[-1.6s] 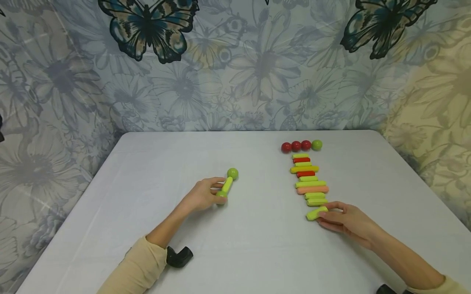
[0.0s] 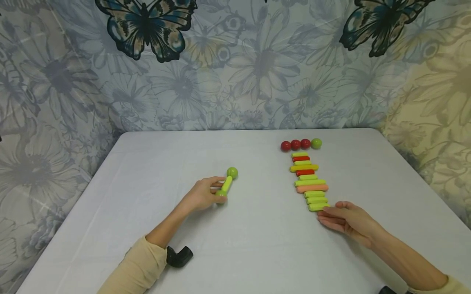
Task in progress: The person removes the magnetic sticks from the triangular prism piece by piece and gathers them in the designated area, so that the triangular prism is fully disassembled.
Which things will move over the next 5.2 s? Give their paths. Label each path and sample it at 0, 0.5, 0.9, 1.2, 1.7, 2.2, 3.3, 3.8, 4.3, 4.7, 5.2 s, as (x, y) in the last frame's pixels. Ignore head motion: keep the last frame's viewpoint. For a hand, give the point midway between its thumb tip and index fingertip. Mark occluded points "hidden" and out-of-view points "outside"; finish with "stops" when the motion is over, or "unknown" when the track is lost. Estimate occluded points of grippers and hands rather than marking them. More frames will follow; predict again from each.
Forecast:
green magnetic ball: (232, 173) (232, 173) (232, 173) (232, 173) (232, 173) (231, 172) (233, 173) (239, 167) (251, 161) (266, 157) (294, 147)
right hand: (337, 208) (317, 199) (290, 189) (274, 182) (251, 170) (242, 165) (236, 172) (242, 164) (259, 156) (274, 152) (302, 143)

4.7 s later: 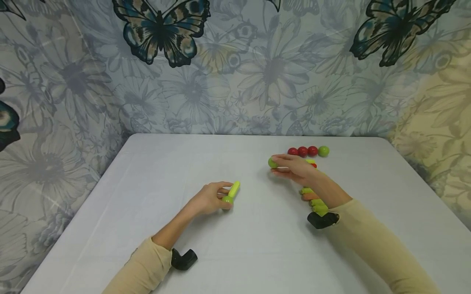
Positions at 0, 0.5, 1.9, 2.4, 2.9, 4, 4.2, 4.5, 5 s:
green magnetic ball: (273, 163) (302, 153) (340, 154) (335, 153) stops
right hand: (281, 158) (310, 150) (347, 150) (344, 150) (342, 149) (348, 147) (351, 148) (355, 144) (329, 143)

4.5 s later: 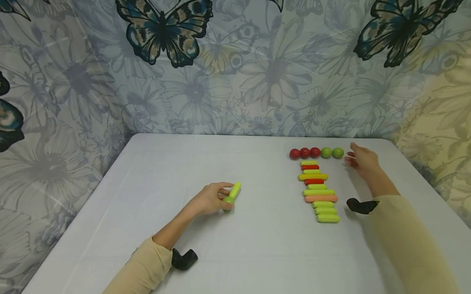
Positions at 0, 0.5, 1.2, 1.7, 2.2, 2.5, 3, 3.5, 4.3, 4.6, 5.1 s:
short lime-green magnetic stick: (235, 190) (235, 191) (236, 191) (236, 191) (235, 192) (237, 191) (249, 187) (270, 189) (305, 209) (319, 215) (329, 224)
right hand: (359, 145) (332, 144) (281, 176) (252, 186) (241, 190) (241, 190) (255, 184) (278, 184) (314, 202) (328, 209) (339, 219)

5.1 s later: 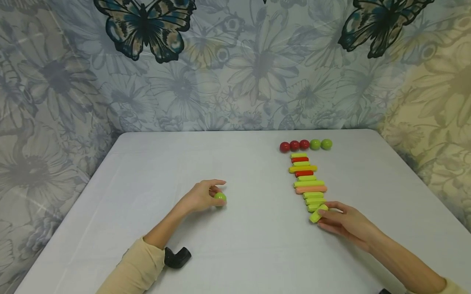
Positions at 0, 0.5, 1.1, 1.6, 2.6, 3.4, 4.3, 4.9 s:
green magnetic ball: (220, 198) (220, 198) (222, 198) (238, 183) (265, 151) (273, 150) stops
left hand: (232, 193) (232, 193) (234, 192) (249, 178) (273, 145) (281, 143) (280, 143) unknown
right hand: (328, 209) (334, 215) (338, 214) (329, 221) (327, 223) stops

